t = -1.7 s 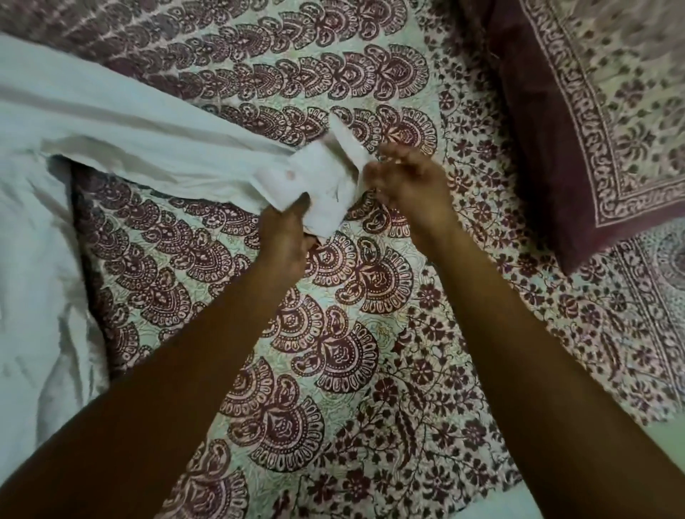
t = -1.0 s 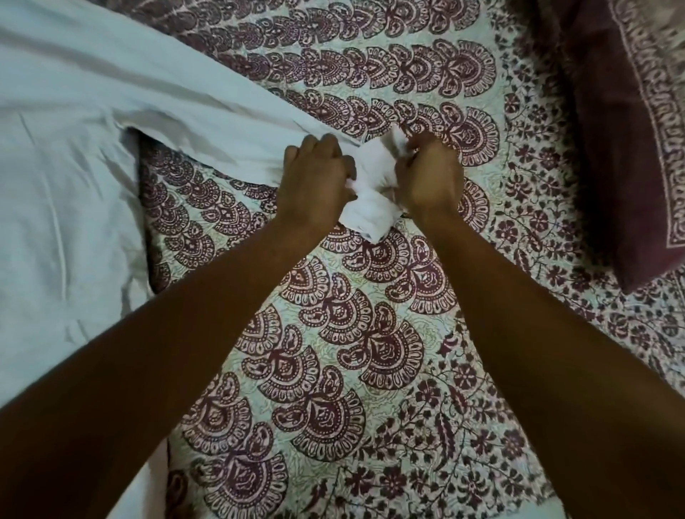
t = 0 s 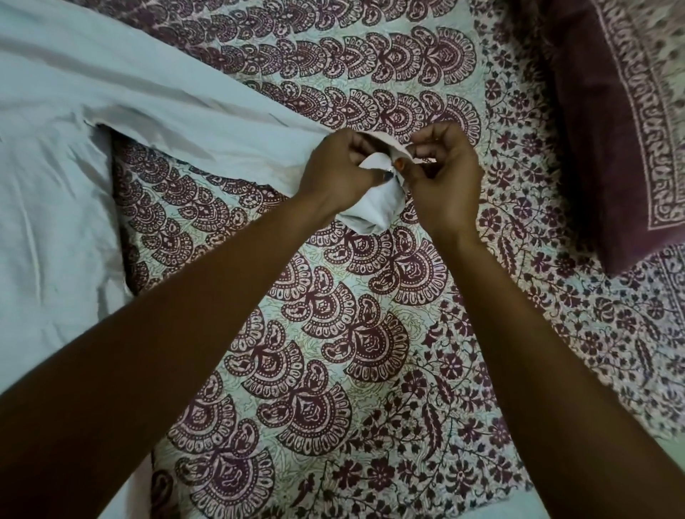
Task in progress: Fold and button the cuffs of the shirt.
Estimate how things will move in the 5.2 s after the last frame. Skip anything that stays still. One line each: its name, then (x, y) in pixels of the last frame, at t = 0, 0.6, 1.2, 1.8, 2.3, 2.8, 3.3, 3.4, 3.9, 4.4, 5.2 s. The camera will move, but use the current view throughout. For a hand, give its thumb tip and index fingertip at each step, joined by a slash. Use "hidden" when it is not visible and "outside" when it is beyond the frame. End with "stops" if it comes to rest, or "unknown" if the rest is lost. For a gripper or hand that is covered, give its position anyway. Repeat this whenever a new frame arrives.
white long-sleeved shirt: (70, 139) (70, 143) (72, 147) (74, 141) (75, 135) (71, 133) (69, 135) (65, 132) (42, 132) (38, 145) (25, 146)
left hand: (392, 171)/(377, 155) (396, 158)/(369, 134) (395, 166)/(372, 136) (387, 163)/(393, 155) (390, 158)/(393, 142) (398, 151)/(393, 164) (394, 145)/(388, 158) (396, 145)/(390, 161) (387, 141)/(379, 160) (367, 138)/(372, 146) (348, 138)/(355, 126)
right hand: (401, 162)/(417, 138) (405, 166)/(432, 138) (394, 174)/(423, 150) (391, 170)/(413, 152) (404, 156)/(427, 143) (402, 167)/(402, 161) (412, 150)/(416, 156) (411, 149)/(419, 153) (401, 140)/(401, 133) (374, 138)/(375, 125) (355, 140)/(368, 125)

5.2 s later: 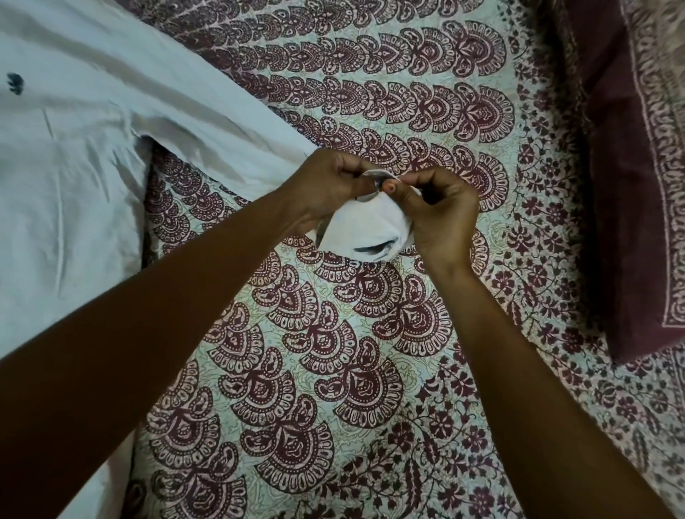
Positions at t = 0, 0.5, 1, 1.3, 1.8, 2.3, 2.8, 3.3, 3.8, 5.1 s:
white long-sleeved shirt: (75, 161) (75, 162) (70, 165) (70, 165) (71, 165) (68, 163) (68, 163) (82, 159) (95, 160) outside
left hand: (377, 188)/(385, 176) (377, 173)/(385, 151) (374, 166)/(384, 148) (363, 163)/(370, 183) (364, 177)/(381, 188) (376, 193)/(385, 198) (404, 174)/(386, 222) (471, 297)/(482, 288) (351, 275)/(371, 262) (161, 194)/(150, 105)
right hand: (383, 191)/(398, 182) (385, 182)/(395, 173) (381, 168)/(403, 151) (382, 175)/(394, 170) (393, 175)/(423, 166) (398, 189)/(435, 163) (434, 225)/(438, 195) (473, 236)/(458, 246) (478, 271)/(487, 259) (244, 231)/(282, 150)

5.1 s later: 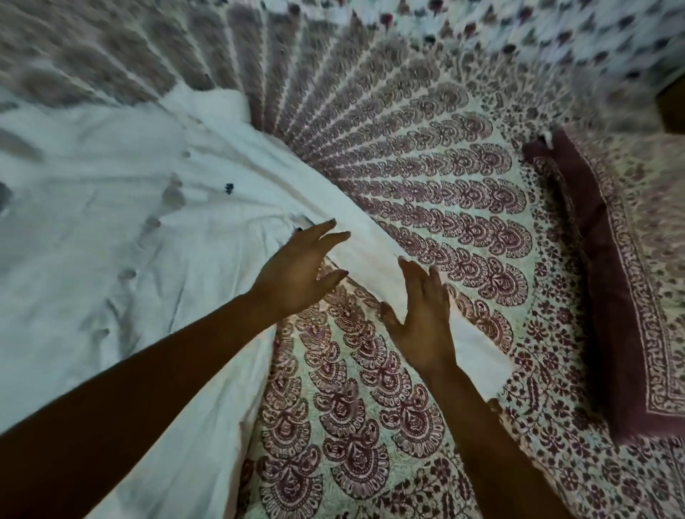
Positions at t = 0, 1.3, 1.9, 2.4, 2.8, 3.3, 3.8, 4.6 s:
white long-sleeved shirt: (150, 268) (150, 268) (201, 245) (200, 242) (212, 244) (272, 260) (290, 279) (290, 279)
left hand: (345, 271)/(348, 229) outside outside outside outside outside/(4, 120) outside outside
right hand: (383, 296)/(402, 257) (4, 191)/(18, 157) outside/(8, 152) outside/(21, 176) outside/(1, 154) (70, 129)/(79, 107) (49, 122)/(72, 97) outside

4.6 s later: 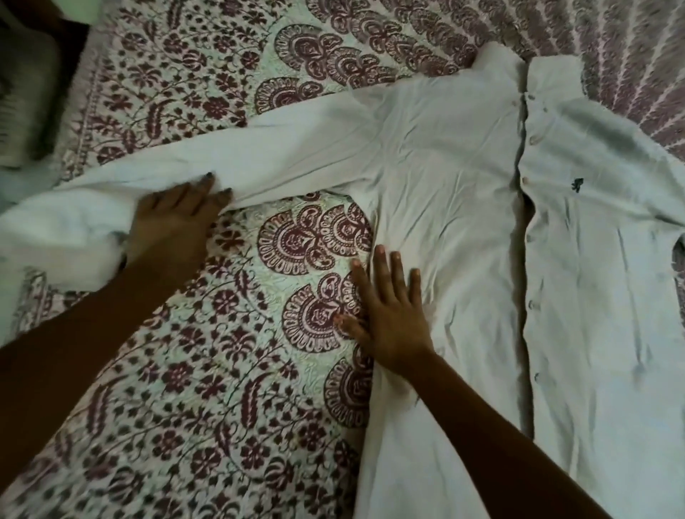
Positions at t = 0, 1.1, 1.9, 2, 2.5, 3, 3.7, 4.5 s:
white long-sleeved shirt: (514, 278) (468, 201) (463, 207) (462, 205) (462, 216) (460, 211) (479, 225) (487, 245)
left hand: (210, 227)/(220, 193) (137, 383)/(125, 348) (59, 303)/(69, 281) (76, 310)/(83, 295) (66, 318)/(38, 316) (76, 347)/(66, 326) (107, 352)/(104, 332) (164, 350)/(181, 338)
right hand: (339, 311)/(357, 258) (227, 256)/(230, 255) (130, 268)/(103, 239) (167, 267)/(141, 248) (117, 353)/(141, 353) (151, 341)/(176, 346) (196, 362)/(213, 353) (175, 346)/(195, 326)

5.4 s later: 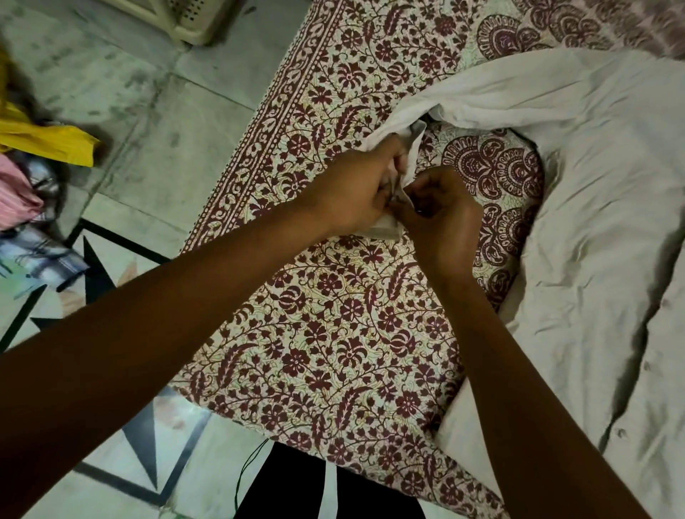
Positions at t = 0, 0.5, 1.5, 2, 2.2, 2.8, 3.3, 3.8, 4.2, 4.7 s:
white long-sleeved shirt: (605, 257) (613, 253) (627, 252) (634, 249) (623, 249) (619, 240) (647, 205) (667, 186) (669, 199) (682, 204)
left hand: (385, 193)/(408, 163) (417, 182)/(424, 173) (422, 181)/(434, 180) (383, 131)/(368, 141) (380, 182)/(374, 190) (297, 116)/(246, 121) (275, 79)/(255, 80) (285, 71)/(232, 44) (463, 71)/(477, 54) (502, 55)/(500, 48)
right hand: (389, 203)/(410, 185) (415, 195)/(453, 189) (448, 185)/(449, 195) (423, 198)/(428, 186) (436, 193)/(393, 205) (374, 172)/(362, 180) (485, 102)/(471, 120) (500, 105)/(495, 150) (537, 143)/(538, 126) (537, 143)/(528, 126)

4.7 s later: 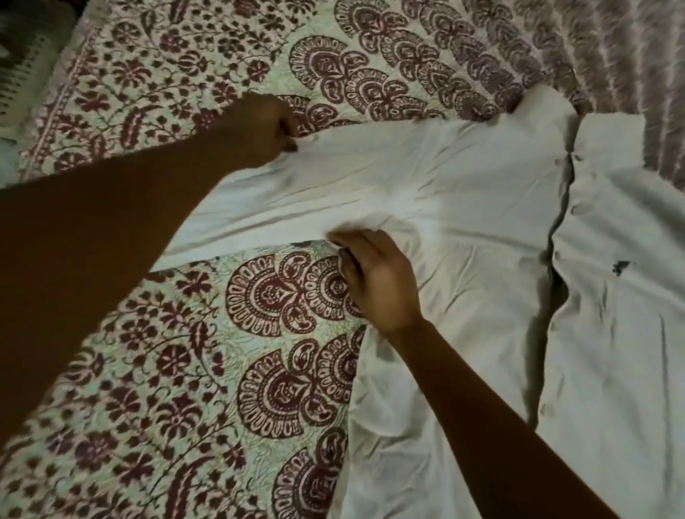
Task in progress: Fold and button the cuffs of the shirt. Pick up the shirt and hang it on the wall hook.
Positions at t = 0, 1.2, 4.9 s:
white long-sleeved shirt: (519, 310) (554, 438) hidden
left hand: (291, 142)/(291, 132) (398, 300)/(383, 243) unknown
right hand: (345, 251)/(332, 230) (395, 367)/(418, 310) unknown

